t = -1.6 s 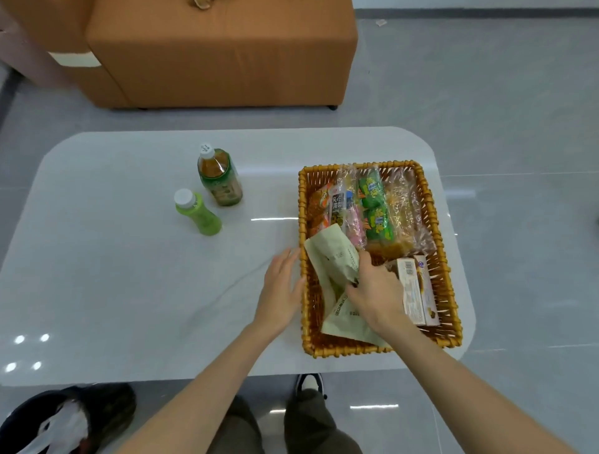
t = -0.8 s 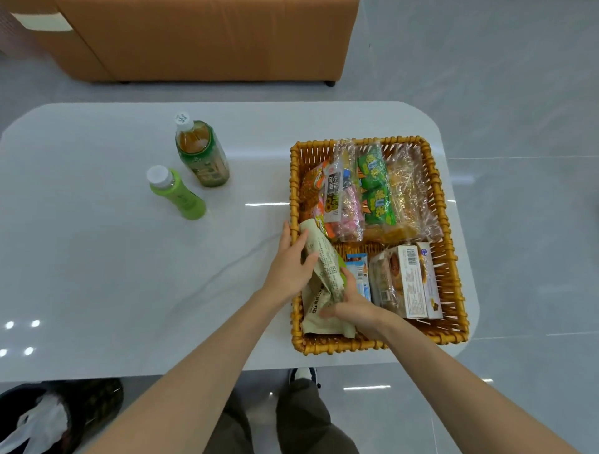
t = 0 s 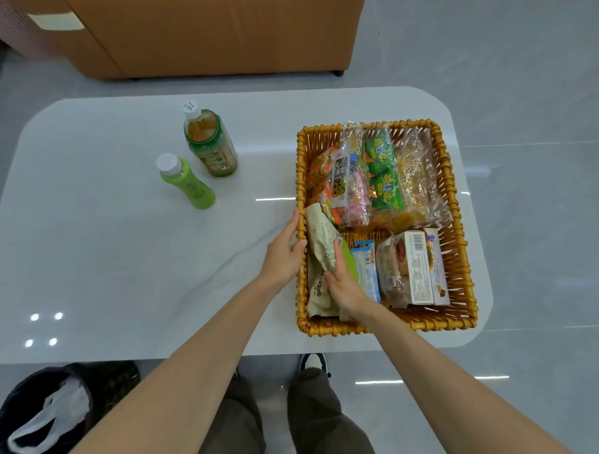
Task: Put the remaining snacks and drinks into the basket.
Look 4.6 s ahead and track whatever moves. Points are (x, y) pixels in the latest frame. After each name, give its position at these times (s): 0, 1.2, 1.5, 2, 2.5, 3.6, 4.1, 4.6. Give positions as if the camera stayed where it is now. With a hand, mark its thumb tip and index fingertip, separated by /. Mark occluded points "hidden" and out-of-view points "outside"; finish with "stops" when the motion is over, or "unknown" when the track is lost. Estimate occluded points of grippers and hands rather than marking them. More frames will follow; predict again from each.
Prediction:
pale green snack pouch: (325, 260) (346, 272) stops
small lime green bottle: (187, 183) (187, 183) (190, 175) (179, 170) (196, 190) (324, 277) (328, 269) (323, 273)
tea bottle with green label: (211, 141) (211, 141) (207, 138) (216, 145) (260, 139) (413, 257) (413, 264) (422, 261)
left hand: (302, 236)/(295, 205) (125, 165)/(112, 142) (175, 163)/(171, 140) (162, 157)/(156, 140) (153, 153)/(144, 128) (332, 223)/(320, 199) (336, 271)/(315, 222) (319, 271)/(297, 225)
right hand: (325, 270)/(335, 235) (191, 141)/(185, 117) (182, 114)/(184, 91) (192, 122)/(198, 114) (225, 66)/(245, 66) (438, 223)/(445, 216) (439, 234)/(445, 225) (458, 231)/(465, 224)

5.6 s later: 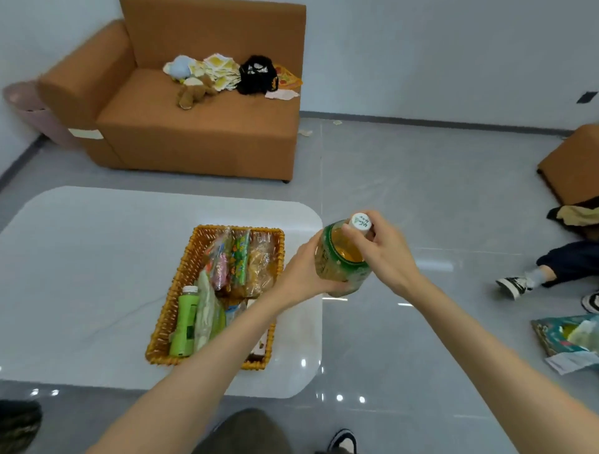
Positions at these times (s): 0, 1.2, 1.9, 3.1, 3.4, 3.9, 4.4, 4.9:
wicker basket: (223, 295) (223, 295) (223, 295) (238, 290) (268, 290) (279, 292) (274, 292) (274, 292)
tea bottle with green label: (343, 256) (304, 217) (302, 208) stops
clear and pink snack packet: (219, 262) (219, 262) (219, 262) (219, 262) (219, 262) (219, 262) (264, 265) (257, 259)
left hand: (357, 282)/(342, 231) (299, 208)/(295, 206) (286, 209)/(278, 207) (237, 356)/(195, 356) (271, 350)/(228, 354) (269, 335)/(241, 330) (235, 267)/(230, 254) (239, 262)/(241, 256)
right hand: (343, 222)/(347, 221) (300, 195)/(306, 192) (300, 182)/(299, 183) (277, 301)/(279, 297) (307, 302)/(308, 297) (317, 288)/(314, 280) (269, 263)/(274, 259) (252, 258)/(259, 259)

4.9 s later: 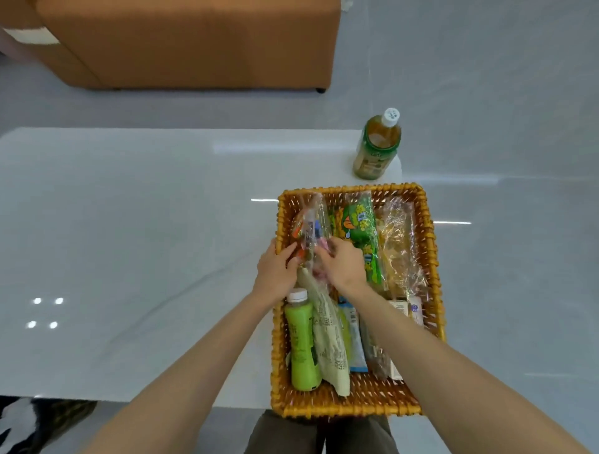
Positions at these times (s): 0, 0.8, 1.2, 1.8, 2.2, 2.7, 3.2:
small lime green bottle: (302, 342) (302, 342) (302, 342) (302, 342) (308, 357) (307, 356) (305, 335)
bright green snack packet: (360, 232) (339, 233) (358, 240) stops
left hand: (295, 253)/(295, 238) (320, 242)/(303, 207) (331, 234)/(305, 206) (339, 233)/(315, 205) (307, 323)/(304, 283) (315, 315)/(305, 282) (353, 333)/(335, 281)
right hand: (315, 245)/(323, 241) (339, 258)/(339, 239) (390, 248)/(396, 223) (400, 251)/(399, 230) (330, 341)/(334, 316) (342, 348)/(343, 343) (382, 355)/(390, 308)

